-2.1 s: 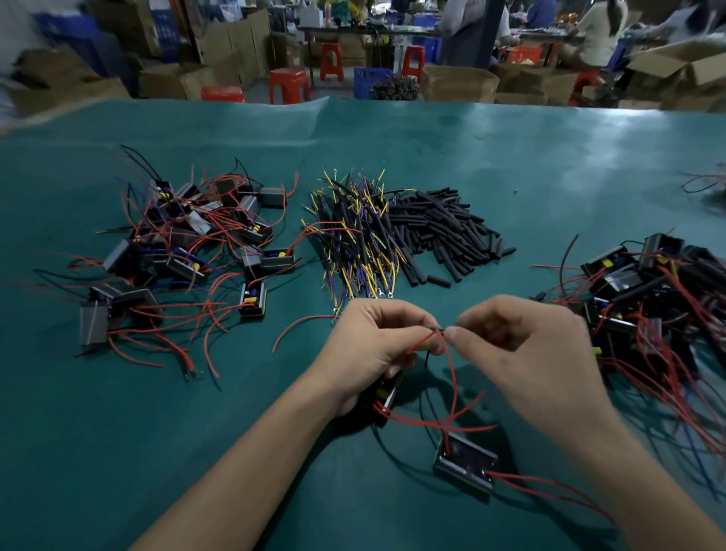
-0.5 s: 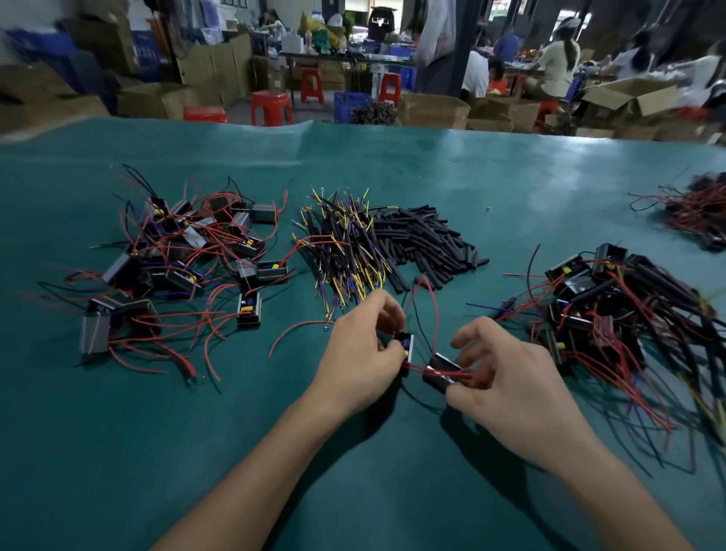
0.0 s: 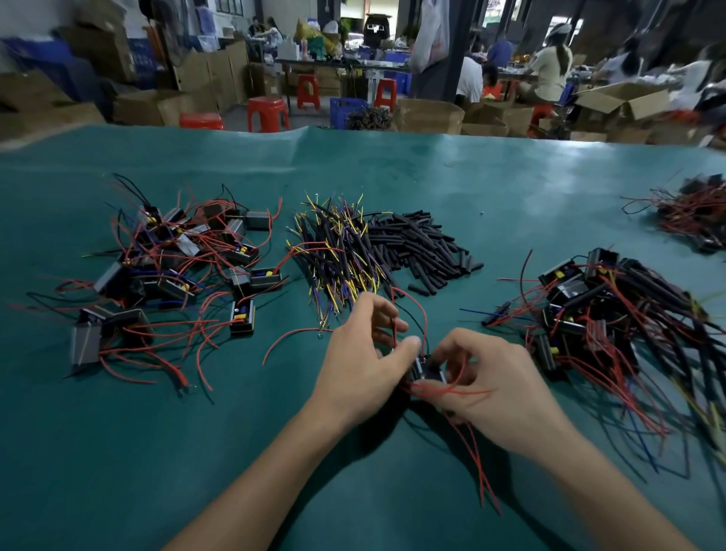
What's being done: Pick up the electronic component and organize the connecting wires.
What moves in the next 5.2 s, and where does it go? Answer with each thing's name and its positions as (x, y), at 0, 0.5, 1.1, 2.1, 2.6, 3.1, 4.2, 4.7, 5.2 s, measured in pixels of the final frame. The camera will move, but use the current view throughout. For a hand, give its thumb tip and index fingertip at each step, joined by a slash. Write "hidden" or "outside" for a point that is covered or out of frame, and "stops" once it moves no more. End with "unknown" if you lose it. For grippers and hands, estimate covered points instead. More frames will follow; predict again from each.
black module with yellow label and red wires: (413, 369) (396, 381) (391, 364) hidden hidden (390, 384) hidden hidden hidden
black module with red and black wires: (429, 370) (407, 388) (406, 382) (404, 382) (400, 384) (401, 383) (413, 396) stops
black heat-shrink tube: hidden hidden hidden hidden (419, 260) (442, 295) (459, 256) (458, 254) (449, 261)
black heat-shrink tube: hidden hidden hidden hidden hidden (451, 296) (480, 271) (483, 273) (474, 277)
left hand: (416, 342)/(401, 320) (419, 343)/(391, 297) (409, 344)/(398, 302) (392, 342)/(395, 329) (400, 319)/(388, 320) (376, 310)/(382, 301) (423, 329)/(409, 345) (418, 328)/(405, 345) (417, 327)/(402, 347)
right hand: (407, 389)/(438, 374) (475, 394)/(437, 353) (427, 279)/(433, 282) (392, 273)/(398, 274) (411, 260)/(418, 259) (404, 301)/(407, 303) (447, 270)/(437, 257) (446, 270)/(438, 262) (431, 275)/(430, 265)

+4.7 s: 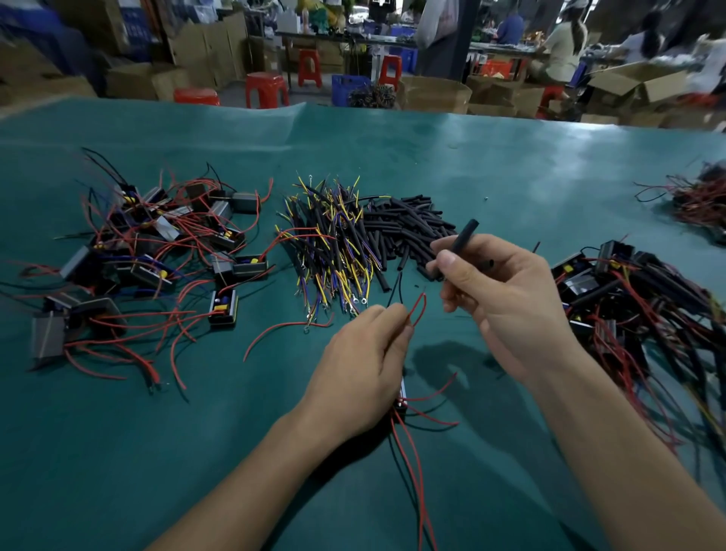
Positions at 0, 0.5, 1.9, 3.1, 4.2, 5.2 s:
black module with red and black wires: (402, 398) (400, 397) (400, 398) (398, 415) (396, 420) (388, 415)
black heat-shrink tube: (458, 244) (447, 252) (444, 255) (435, 268) (433, 278) (413, 301)
black heat-shrink tube: (485, 266) (475, 270) (469, 270) (463, 282) (459, 287) (439, 307)
left hand: (412, 325)/(396, 344) (410, 323)/(393, 345) (409, 324)/(396, 345) (419, 322)/(394, 355) (420, 334)/(389, 369) (394, 347)/(395, 342)
right hand: (443, 262)/(435, 252) (427, 267)/(426, 256) (433, 274)/(423, 269) (425, 283)/(422, 284) (424, 304)/(418, 297) (394, 329)/(401, 322)

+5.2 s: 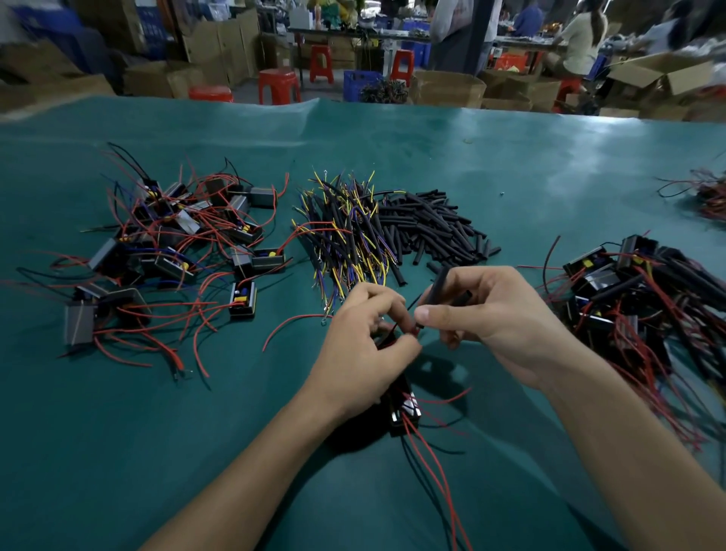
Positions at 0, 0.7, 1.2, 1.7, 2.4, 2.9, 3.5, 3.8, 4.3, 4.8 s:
black module with yellow label and red wires: (395, 409) (391, 401) (391, 403) (391, 401) (375, 403) (371, 396) (365, 388) stops
black module with red and black wires: (407, 406) (403, 396) (403, 399) (404, 398) (392, 401) (389, 402) (383, 389) stops
black heat-shrink tube: (433, 293) (425, 305) (414, 328) (411, 324) (412, 316) (417, 310) (401, 297) (401, 297) (406, 300) (398, 293)
black heat-shrink tube: (459, 300) (457, 306) hidden hidden hidden hidden (470, 292) (481, 296) (492, 296) (476, 266)
left hand: (413, 339)/(415, 334) (412, 346)/(411, 341) (398, 354)/(399, 344) (398, 357)/(387, 348) (419, 329)/(402, 321) (415, 320)/(413, 317) (404, 307)/(397, 309) (405, 306)/(401, 313) (411, 312)/(407, 317) (402, 303)/(403, 313)
right hand: (414, 321)/(421, 314) (404, 330)/(418, 321) (388, 351)/(406, 341) (427, 290)/(429, 300) (422, 284)/(424, 290) (421, 284)/(425, 294) (437, 310)/(430, 305) (440, 301)/(442, 308) (448, 296)/(455, 316) (465, 280)/(460, 268)

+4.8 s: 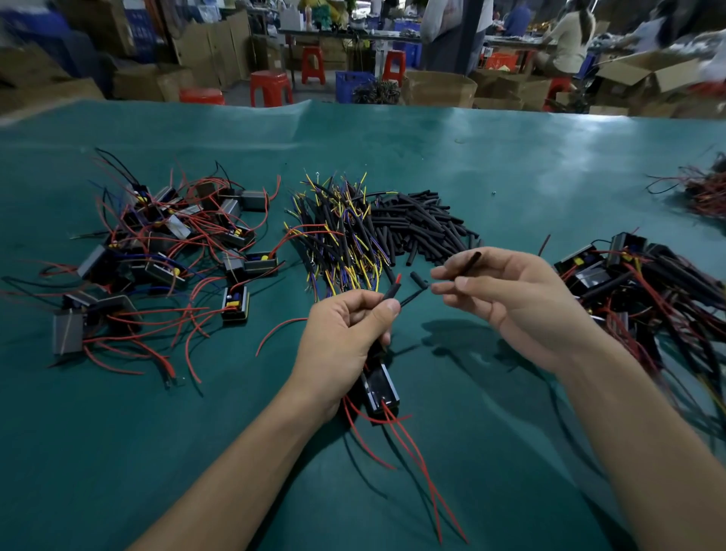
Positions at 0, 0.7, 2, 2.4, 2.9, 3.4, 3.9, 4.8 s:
black module with red and black wires: (380, 391) (380, 387) (381, 391) (381, 394) (382, 396) (383, 398) (385, 397) (391, 401)
black heat-shrink tube: (390, 294) (384, 290) (389, 294) (391, 297) (391, 298) (386, 300) (390, 301) (401, 312)
black heat-shrink tube: (467, 266) (452, 262) (451, 266) (451, 266) (427, 283) (411, 308) (404, 310) (410, 316)
left hand: (395, 305)/(396, 314) (389, 299)/(390, 308) (396, 303)/(401, 311) (399, 307)/(405, 314) (399, 308)/(402, 319) (389, 318)/(395, 318) (391, 316)/(404, 311) (399, 322)/(404, 326)
right hand: (457, 280)/(452, 268) (448, 259)/(452, 255) (443, 260)/(450, 262) (443, 260)/(451, 261) (411, 283)/(423, 285) (390, 328)/(390, 315) (421, 299)/(413, 298) (418, 305)/(417, 298)

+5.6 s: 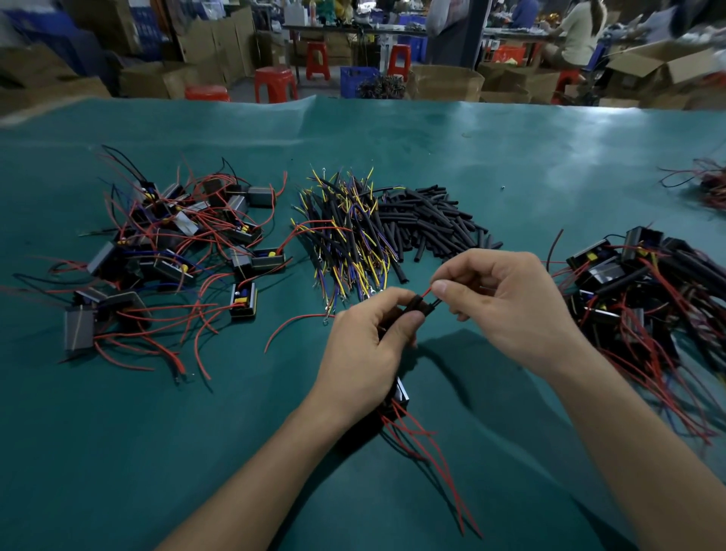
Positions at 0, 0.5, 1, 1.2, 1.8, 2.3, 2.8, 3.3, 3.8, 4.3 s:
black heat-shrink tube: (411, 306) (409, 311) (416, 311) stops
black cable with yellow and purple wires: hidden hidden hidden hidden hidden hidden hidden (391, 216) (398, 261) (434, 248)
left hand: (423, 313)/(426, 313) (416, 325)/(421, 326) (423, 312)/(425, 322) (424, 316)/(425, 325) (425, 318)/(427, 323) (422, 317)/(423, 325) (424, 316)/(425, 323) (422, 315)/(425, 324) (420, 316)/(420, 326) (419, 315)/(418, 327)
right hand: (433, 286)/(434, 286) (432, 289)/(432, 286) (447, 297)/(446, 297) (446, 304)/(448, 303) (429, 260)/(425, 264) (351, 238)/(365, 234) (371, 205)/(371, 197) (413, 211)/(403, 209) (370, 242)/(384, 240) (412, 235)/(402, 216)

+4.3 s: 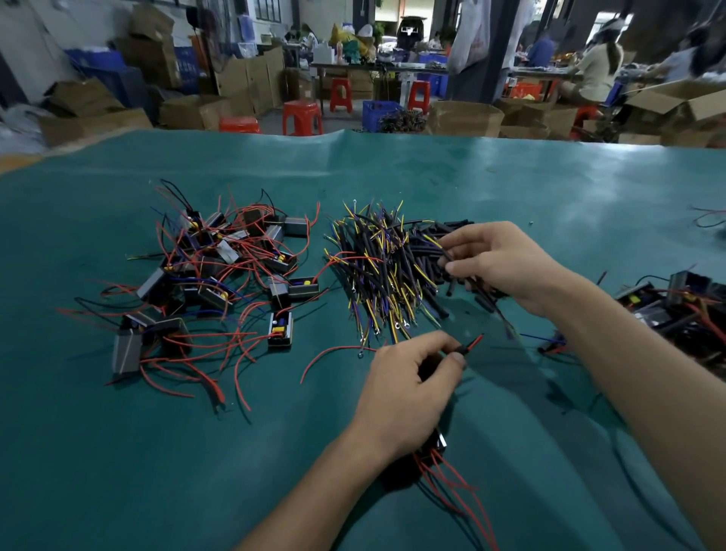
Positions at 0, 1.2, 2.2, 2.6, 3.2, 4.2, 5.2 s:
black heat-shrink tube: (459, 352) (448, 346) (437, 342) (436, 344) (435, 344) (437, 345) (434, 339)
black heat-shrink tube: (463, 353) (460, 344) (454, 350) (454, 351) (453, 348) (454, 352) (453, 342)
black cable with yellow and purple wires: (471, 284) (519, 388) (496, 407) (487, 411) (485, 410) (471, 420) (463, 392)
left hand: (462, 355)/(459, 366) (449, 358)/(460, 363) (443, 357)/(467, 335) (441, 359)/(466, 334) (442, 358)/(469, 333) (441, 363)/(470, 343) (454, 341)/(461, 338)
right hand: (448, 271)/(438, 252) (501, 323)/(510, 323) (491, 338)/(484, 320) (484, 343)/(479, 334) (481, 336)/(477, 334) (485, 346)/(487, 346) (492, 338)/(494, 328)

